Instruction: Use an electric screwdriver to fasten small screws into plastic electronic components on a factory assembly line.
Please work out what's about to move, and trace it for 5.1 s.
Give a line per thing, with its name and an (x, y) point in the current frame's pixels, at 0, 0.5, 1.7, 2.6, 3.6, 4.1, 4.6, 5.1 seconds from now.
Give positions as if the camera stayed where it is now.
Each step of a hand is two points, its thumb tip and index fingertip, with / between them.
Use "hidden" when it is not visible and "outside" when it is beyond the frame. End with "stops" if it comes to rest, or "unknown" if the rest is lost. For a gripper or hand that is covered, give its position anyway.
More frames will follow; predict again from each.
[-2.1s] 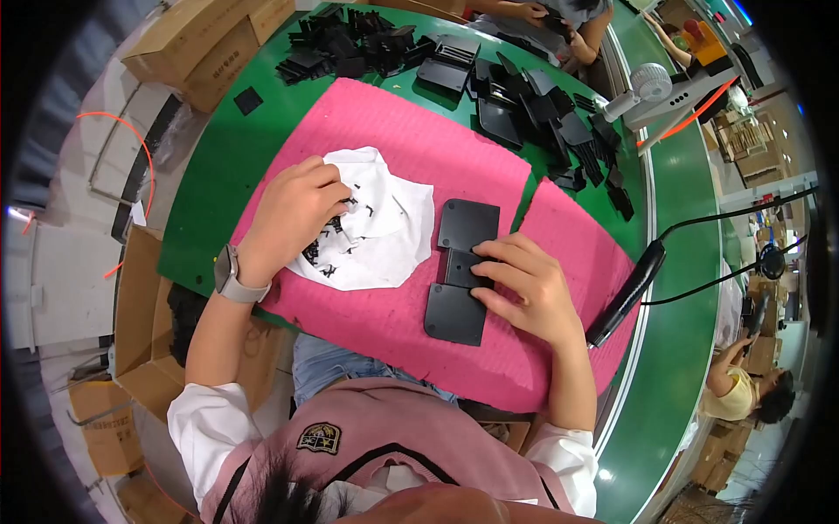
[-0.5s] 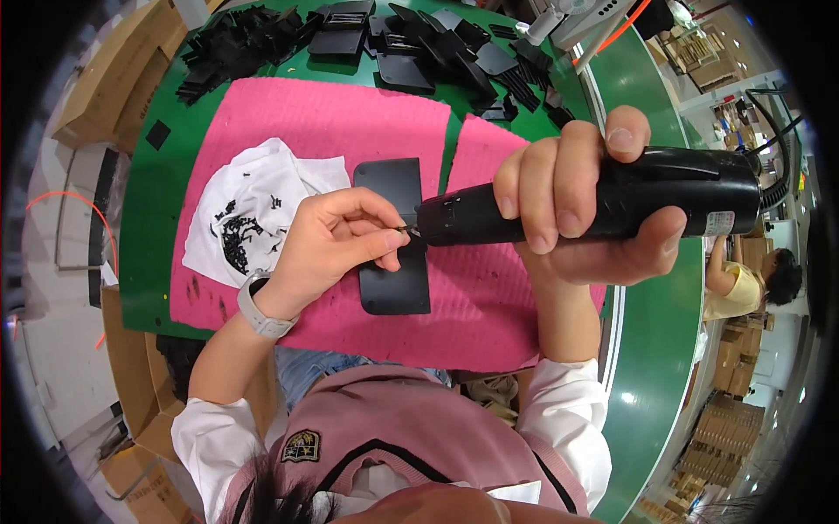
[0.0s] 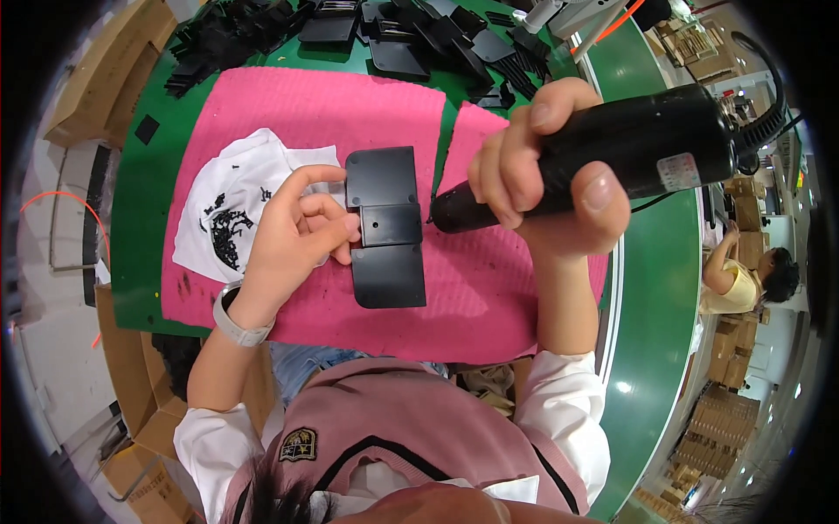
black electric screwdriver: (583, 157) (561, 184) (525, 185) (494, 180) (471, 186) (554, 177) (556, 159) (559, 143)
left hand: (353, 222)/(345, 181) (367, 226)/(366, 196) (366, 250)/(367, 237) (371, 224)/(367, 200) (374, 222)/(364, 203) (370, 235)/(357, 190) (369, 242)/(351, 187) (362, 245)/(345, 170)
right hand: (618, 183)/(542, 101) (473, 251)/(468, 170) (657, 202)/(551, 111) (467, 216)/(420, 116) (371, 273)/(374, 176) (547, 175)/(574, 140) (524, 208)/(559, 175) (480, 233)/(518, 158)

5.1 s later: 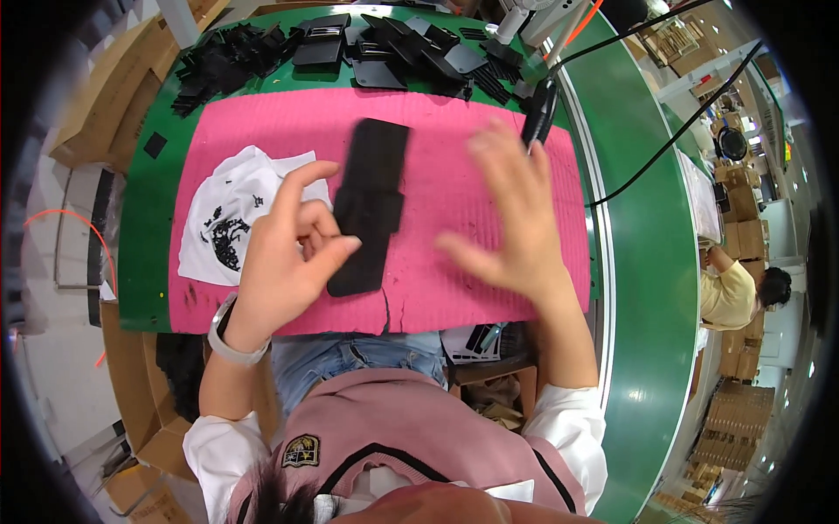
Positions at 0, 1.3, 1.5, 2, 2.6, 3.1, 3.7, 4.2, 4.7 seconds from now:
black plastic base with center cover: (367, 210) (135, 380) hidden hidden hidden hidden hidden hidden hidden
black plastic base plate: hidden hidden hidden hidden (301, 173) (148, 219) (155, 215) (254, 206) (367, 236)
small black square cover: (155, 145) (155, 145) (155, 145) (155, 145) (155, 145) (155, 148) (178, 131) (257, 199) (363, 236)
left hand: (345, 241)/(326, 174) (120, 378)/(121, 364) (161, 397)/(169, 395) (105, 292)/(103, 283) (277, 161)/(289, 149) (125, 227)/(123, 210) (128, 220)/(135, 198) (221, 194)/(238, 165) (255, 231)/(247, 207)
right hand: (454, 225)/(477, 147) (343, 234)/(339, 213) (369, 97)/(370, 80) (419, 59)/(424, 53) (326, 248)/(313, 235) (157, 157)/(161, 131) (177, 136)/(187, 117) (288, 214)/(278, 184) (390, 257)/(389, 229)

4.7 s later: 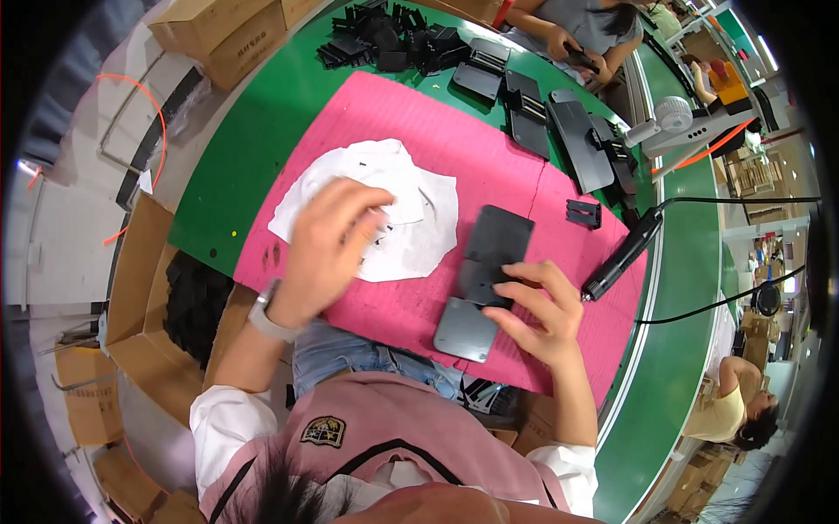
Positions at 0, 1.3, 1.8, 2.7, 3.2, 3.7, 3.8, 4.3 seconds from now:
black electric screwdriver: (623, 254) (645, 254) (663, 316) (648, 293) (630, 300) (618, 285) (620, 278) (633, 305)
left hand: (387, 229)/(386, 202) (440, 218)/(442, 225) (497, 263)/(496, 275) (480, 250)/(474, 235) (480, 268)/(468, 258) (478, 268)/(466, 260) (480, 267)/(468, 259) (472, 218)/(482, 226)
right hand: (492, 308)/(507, 287) (646, 259)/(636, 231) (707, 368)/(717, 259) (657, 299)/(641, 240) (544, 304)/(572, 258) (534, 293)/(558, 249) (535, 292)/(557, 248) (692, 330)/(680, 273)

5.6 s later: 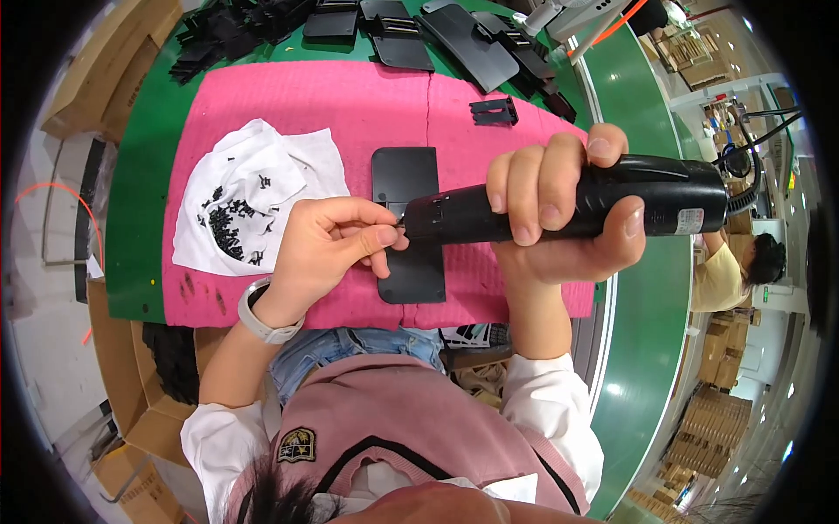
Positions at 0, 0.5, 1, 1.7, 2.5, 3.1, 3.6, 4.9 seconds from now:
black electric screwdriver: (564, 204) (586, 170) (569, 168) (581, 174) (584, 197) stops
black plastic base plate: (408, 224) (406, 224) (404, 225) (402, 224) (343, 209) (90, 344) hidden hidden
black plastic base plate: hidden hidden hidden hidden (399, 11) (399, 11) outside (132, 165)
small black square cover: hidden (412, 222) (409, 224) (409, 220) (347, 206) (102, 344) hidden hidden
tiny black screw: (397, 225) (450, 214) hidden hidden hidden hidden hidden hidden
left hand: (393, 241)/(396, 224) (399, 248)/(392, 200) (397, 245)/(393, 203) (412, 265)/(371, 194) (342, 231)/(317, 175) (69, 353)/(75, 337) (80, 316)/(83, 297) (145, 156)/(146, 136)
right hand: (651, 213)/(607, 138) (593, 186)/(553, 124) (501, 201)/(496, 162) (559, 169)/(560, 129) (355, 268)/(354, 213) (391, 68)/(410, 16) (417, 26)/(424, 7) (207, 71)/(207, 59)

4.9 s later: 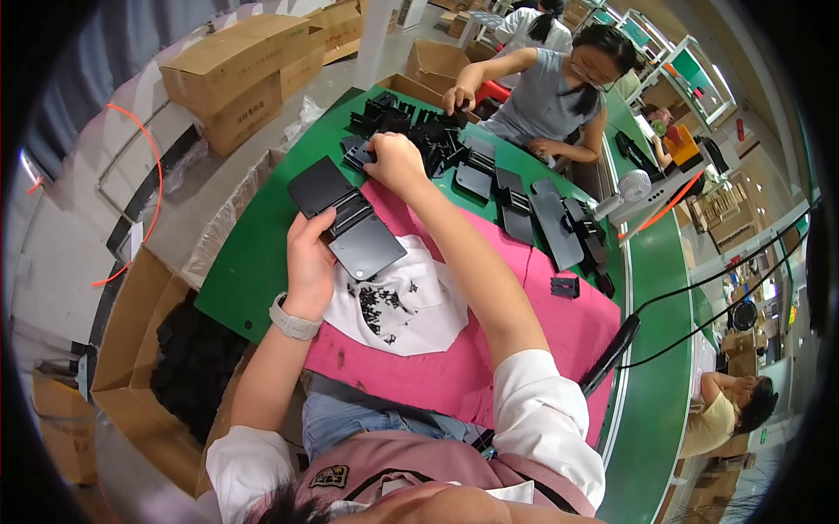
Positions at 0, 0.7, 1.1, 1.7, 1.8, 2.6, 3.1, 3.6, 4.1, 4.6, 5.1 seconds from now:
black plastic base plate: (346, 217) (335, 220) (340, 223) (403, 251) (399, 253) (409, 269) (402, 275) (397, 273) (383, 253) stops
small black square cover: (359, 156) (353, 192) (351, 193) (418, 259) (414, 260) (407, 271) (403, 275) (397, 276) (387, 261) (394, 265) (396, 264)
left hand: (328, 208)/(330, 191) (311, 211)/(317, 204) (317, 212)/(321, 201) (388, 240)/(395, 229) (390, 241)/(396, 230) (400, 270)/(408, 239) (379, 262)/(401, 226) (389, 257)/(397, 226) (362, 237)/(370, 203) (386, 251)/(385, 210) (391, 254)/(390, 215)
right hand: (370, 161)/(374, 150) (372, 190)/(349, 183) (360, 195)/(347, 189) (430, 252)/(415, 239) (429, 251)/(415, 239) (424, 259)/(428, 234) (435, 264)/(414, 268) (427, 266)/(411, 271) (405, 296)/(398, 297) (420, 300)/(420, 306) (420, 294)/(413, 298)

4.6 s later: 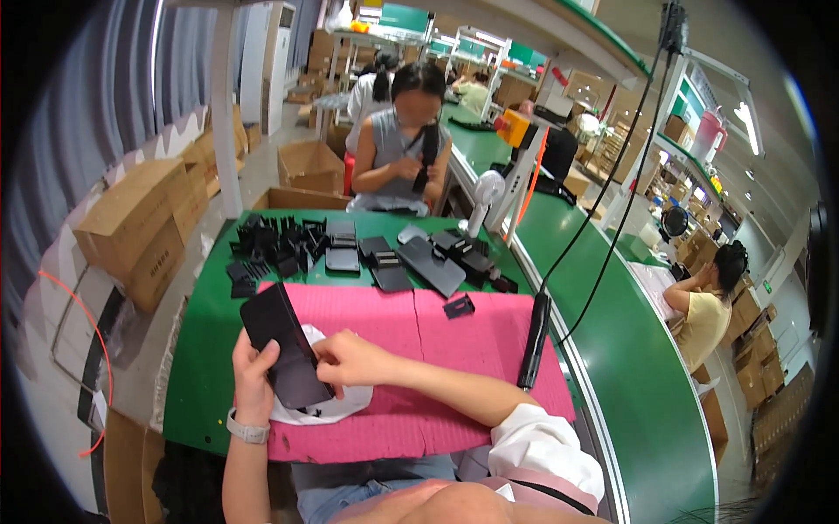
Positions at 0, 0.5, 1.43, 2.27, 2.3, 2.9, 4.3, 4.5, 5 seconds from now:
black electric screwdriver: (534, 341) (534, 341) (536, 343) (531, 336) (530, 336) (515, 346) (472, 331) (471, 330) (464, 322)
black plastic base plate: (286, 347) (288, 347) (390, 379) stops
small black square cover: (294, 351) (297, 350) (396, 372) stops
left hand: (277, 341)/(268, 311) (283, 342)/(273, 313) (388, 358)/(383, 342) (288, 372)/(282, 370) (286, 369)/(280, 368) (399, 400)/(401, 399) (380, 366)/(373, 358) stops
right hand: (325, 371)/(329, 375) (326, 367)/(324, 373) (537, 312)/(555, 306) (520, 324)/(541, 312) (520, 323)/(537, 315) (582, 346)/(546, 294) (456, 337)/(448, 306) (456, 337)/(450, 305) (438, 338)/(439, 314)

